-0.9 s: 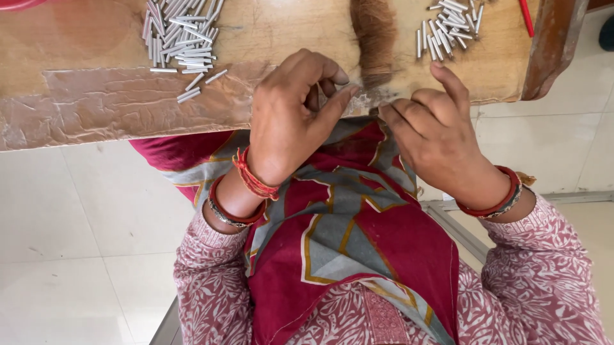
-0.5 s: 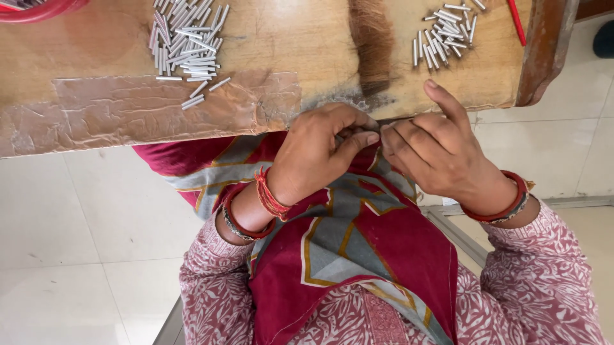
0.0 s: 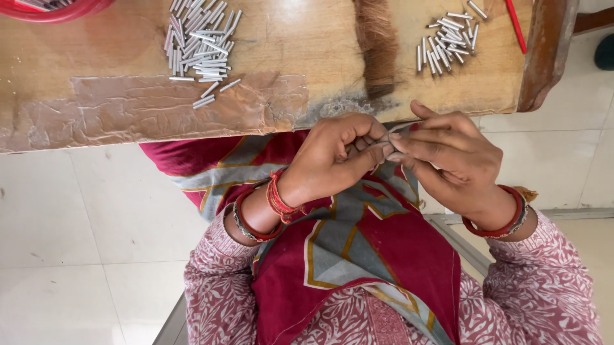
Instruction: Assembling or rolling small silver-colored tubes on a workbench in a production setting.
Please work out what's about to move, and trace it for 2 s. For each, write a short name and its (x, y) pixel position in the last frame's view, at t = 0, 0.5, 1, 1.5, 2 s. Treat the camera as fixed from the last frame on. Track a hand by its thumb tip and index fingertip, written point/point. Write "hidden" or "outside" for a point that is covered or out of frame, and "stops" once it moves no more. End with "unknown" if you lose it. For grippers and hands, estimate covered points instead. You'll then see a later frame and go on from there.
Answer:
small silver tube: (203, 100) (266, 116) (331, 133) (398, 151) (397, 158)
small tuft of brush bristles: (389, 138) (398, 135) (403, 134) (409, 155) (406, 162)
left hand: (385, 150)/(381, 148) (272, 115)/(268, 113) (222, 104)/(216, 91) (384, 141)/(385, 133) (381, 147)/(382, 141)
right hand: (398, 154)/(394, 136) (410, 145)/(401, 137) (403, 146)/(395, 142) (410, 153)/(413, 150) (399, 161)/(406, 154)

